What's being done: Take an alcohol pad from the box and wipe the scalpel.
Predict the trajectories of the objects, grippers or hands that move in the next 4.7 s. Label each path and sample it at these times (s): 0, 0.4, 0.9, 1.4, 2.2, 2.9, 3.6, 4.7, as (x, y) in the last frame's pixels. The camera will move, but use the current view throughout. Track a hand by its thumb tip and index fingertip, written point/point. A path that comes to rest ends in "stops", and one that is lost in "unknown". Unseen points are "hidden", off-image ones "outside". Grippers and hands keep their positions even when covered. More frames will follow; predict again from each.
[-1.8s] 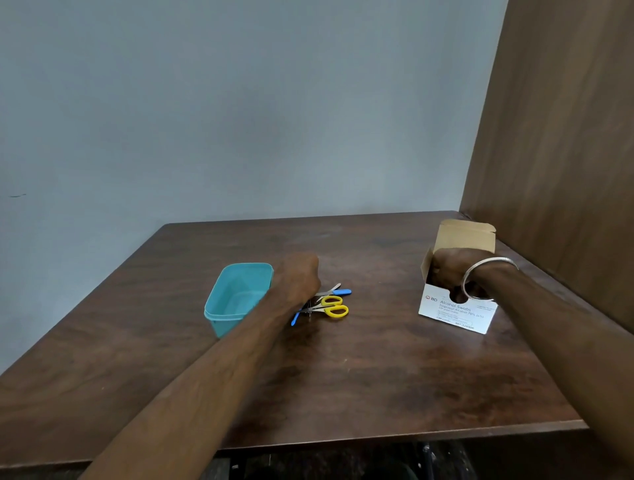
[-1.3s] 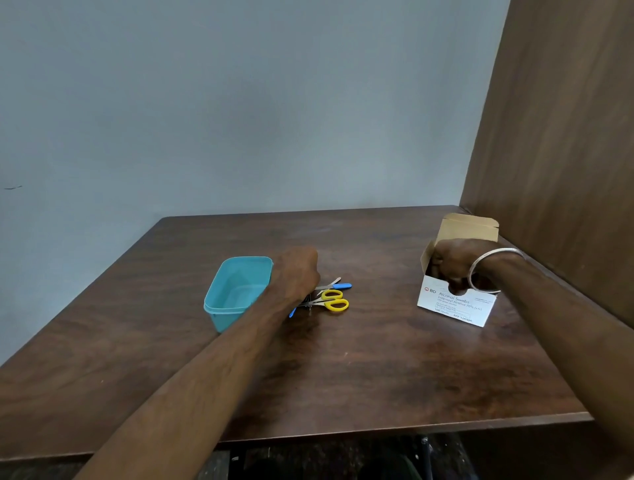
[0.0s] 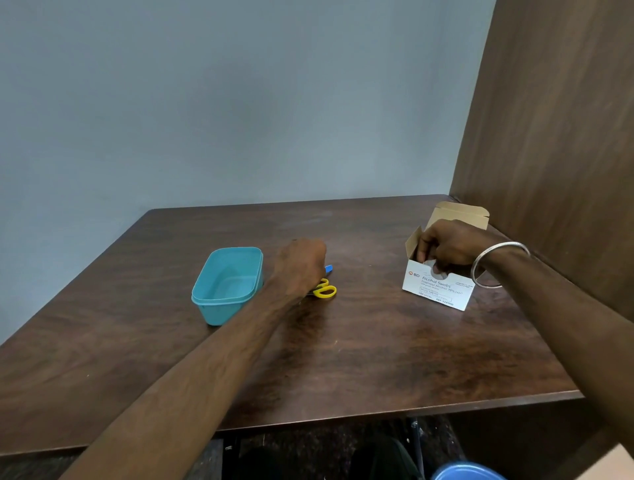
flat metal blade with short blue handle: (328, 269) (333, 243) (330, 231) (322, 223) (326, 220) (322, 233) (331, 232) (325, 234)
small white alcohol pad: hidden (426, 257) (430, 248) (395, 203) (327, 231) (329, 226) (338, 218) (334, 223)
white cardboard alcohol swab box: (441, 273) (440, 273) (432, 267) (433, 256) stops
left hand: (324, 267)/(315, 264) (322, 245)/(325, 244) (324, 234)/(324, 233) (319, 227)/(322, 223) (320, 236)/(326, 228) (313, 237)/(322, 229) (318, 237)/(332, 231) (313, 237)/(331, 237)
right hand: (444, 273)/(425, 267) (434, 264)/(430, 261) (434, 248)/(425, 257) (392, 201)/(388, 202) (323, 231)/(331, 215) (327, 226)/(329, 223) (337, 221)/(335, 219) (332, 225)/(331, 218)

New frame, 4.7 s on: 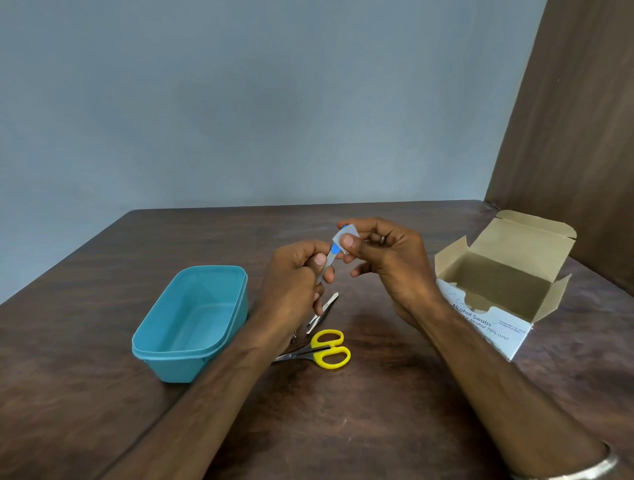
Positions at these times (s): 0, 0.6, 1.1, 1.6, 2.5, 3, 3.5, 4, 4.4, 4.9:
flat metal blade with short blue handle: (333, 252) (335, 247) (324, 244) (330, 251) (323, 246) (316, 249) (333, 249) stops
small white alcohol pad: (346, 238) (356, 228) (349, 247) (342, 253) (335, 259) (331, 262) (349, 226) (339, 229) stops
left hand: (317, 255)/(341, 257) (312, 250)/(336, 256) (303, 229)/(309, 219) (311, 239)/(320, 225) (321, 238)/(313, 229) (313, 234)/(309, 225) (332, 247)/(337, 239) (328, 243)/(333, 234) (332, 245)/(335, 234) (332, 245)/(340, 239)
right hand: (343, 239)/(342, 229) (354, 229)/(344, 232) (343, 249)/(346, 252) (338, 255)/(345, 258) (334, 262)/(340, 256) (330, 260)/(327, 257) (352, 225)/(342, 231) (349, 238)/(337, 233) (344, 231)/(336, 229) (342, 235)/(334, 233)

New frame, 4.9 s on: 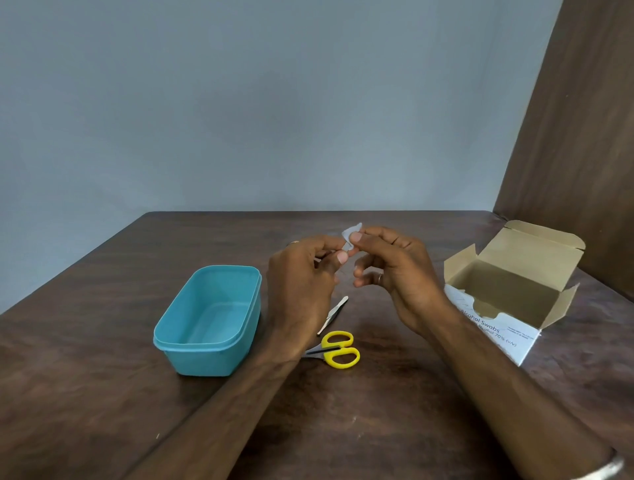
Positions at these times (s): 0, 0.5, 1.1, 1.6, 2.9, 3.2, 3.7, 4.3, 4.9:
flat metal blade with short blue handle: (346, 248) (343, 256) (341, 261) (345, 258) (357, 264) (354, 266) (343, 260) (345, 262) (349, 265)
small white alcohol pad: (352, 235) (372, 221) (346, 249) (352, 245) (370, 232) (365, 234) (348, 247) (350, 249) (357, 241)
left hand: (344, 249)/(353, 243) (334, 260)/(342, 246) (336, 260)/(344, 246) (339, 261)/(346, 247) (349, 265)/(359, 255) (350, 267)/(354, 255) (338, 260)/(350, 249) (340, 261)/(350, 248) (343, 266)/(348, 251)
right hand: (354, 239)/(346, 237) (374, 227)/(368, 224) (349, 251)/(348, 246) (355, 248)/(354, 241) (372, 238)/(371, 229) (370, 237)/(367, 230) (351, 251)/(349, 244) (355, 251)/(350, 244) (361, 243)/(360, 237)

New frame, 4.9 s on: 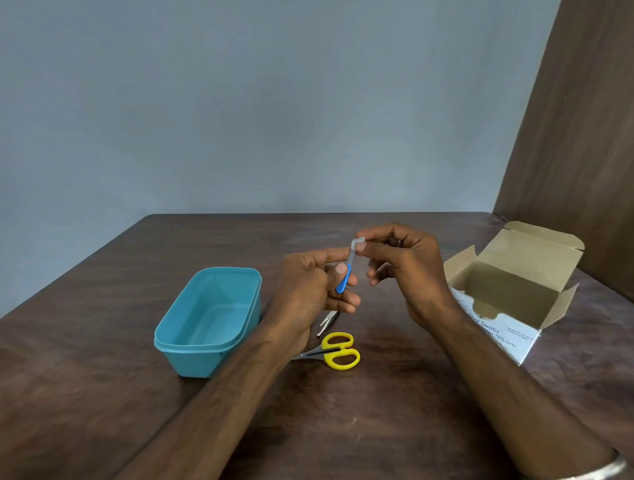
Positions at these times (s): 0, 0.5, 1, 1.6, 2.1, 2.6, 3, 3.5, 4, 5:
flat metal blade with short blue handle: (349, 266) (352, 272) (330, 249) (331, 252) (324, 242) (359, 254) (354, 254) (351, 248) (347, 246) (322, 254)
small white alcohol pad: (357, 242) (364, 234) (345, 249) (336, 261) (338, 258) (364, 227) (359, 226) (355, 226) (347, 237) (327, 277)
left hand: (342, 268)/(348, 252) (346, 273)/(353, 265) (328, 240)/(332, 243) (329, 247)/(329, 245) (320, 234)/(320, 237) (353, 265)/(357, 265) (351, 265)/(351, 263) (350, 261)/(351, 260) (346, 254)/(348, 249) (319, 235)/(316, 220)
right hand: (361, 244)/(360, 238) (368, 238)/(367, 231) (352, 248)/(346, 243) (340, 259)/(334, 255) (344, 256)/(338, 256) (369, 229)/(361, 230) (365, 230)/(354, 227) (359, 233)/(348, 231) (351, 242)/(345, 241) (327, 277)/(327, 277)

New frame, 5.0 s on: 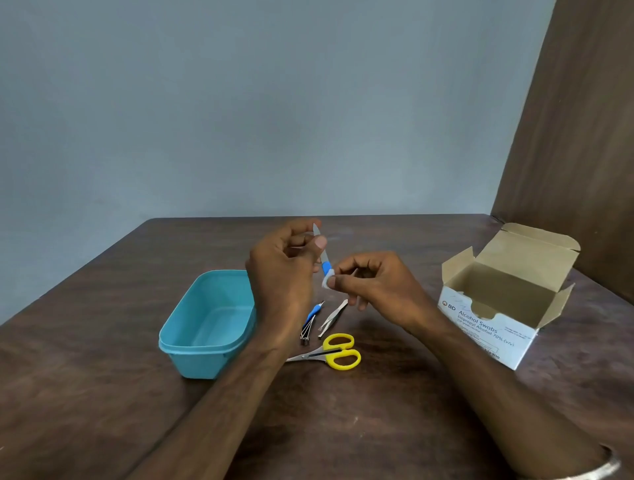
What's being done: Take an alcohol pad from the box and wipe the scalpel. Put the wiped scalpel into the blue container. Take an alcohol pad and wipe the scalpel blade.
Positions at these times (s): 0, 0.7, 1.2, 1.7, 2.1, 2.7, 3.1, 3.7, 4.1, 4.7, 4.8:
flat metal blade with short blue handle: (323, 256) (324, 264) (313, 253) (287, 242) (224, 312) hidden hidden hidden hidden hidden hidden
slim blue scalpel with small metal tip: (314, 312) (314, 312) (314, 312) (314, 312) (314, 312) (314, 312) (314, 312) (338, 284) (354, 265) (349, 266) (347, 267)
small white alcohol pad: (328, 279) (325, 277) (335, 281) (345, 280) (343, 273) (349, 278) (352, 275) (351, 274) (351, 258) (343, 257) (344, 256)
left hand: (319, 238)/(317, 223) (319, 243)/(321, 228) (306, 232)/(305, 217) (293, 212)/(289, 194) (238, 282)/(237, 275) (235, 296)/(247, 294) (302, 273)/(306, 282) (320, 296)/(309, 300) (339, 262)/(335, 263) (334, 264)/(340, 261) (334, 263)/(339, 261)
right hand: (327, 279)/(327, 279) (326, 278)/(326, 279) (337, 281)/(335, 273) (341, 278)/(350, 276) (345, 272)/(355, 277) (350, 282)/(352, 277) (350, 274)/(353, 262) (348, 273)/(351, 271) (355, 253)/(352, 257) (350, 254)/(342, 253) (351, 254)/(344, 254)

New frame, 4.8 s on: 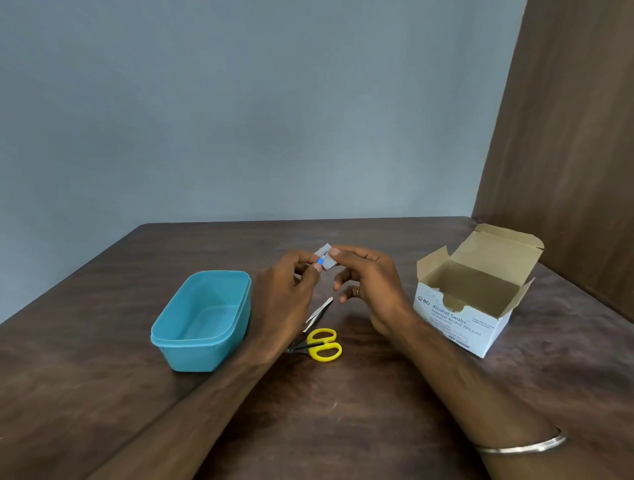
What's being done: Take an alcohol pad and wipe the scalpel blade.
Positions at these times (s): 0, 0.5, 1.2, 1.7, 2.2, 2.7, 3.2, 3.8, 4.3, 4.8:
slim blue scalpel with small metal tip: (320, 262) (316, 265) (321, 271) (322, 268) (318, 262) (322, 267) (320, 271) (323, 261) (321, 261) (303, 270)
small white alcohol pad: (326, 255) (325, 258) (331, 263) (340, 252) (333, 252) (333, 251) (324, 257) (327, 251) (321, 259) (302, 280)
left hand: (316, 262)/(321, 260) (318, 267)/(318, 261) (322, 274)/(323, 268) (320, 275)/(321, 264) (313, 270)/(314, 257) (312, 270)/(330, 265) (315, 265)/(313, 248) (316, 271)/(324, 271) (310, 254)/(310, 238) (307, 242)/(305, 243)
right hand: (332, 253)/(326, 253) (325, 262)/(321, 258) (331, 263)/(327, 264) (339, 251)/(334, 251) (334, 258)/(330, 255) (336, 251)/(328, 251) (324, 257)/(317, 262) (328, 251)/(322, 255) (322, 258)/(318, 259) (302, 276)/(298, 280)

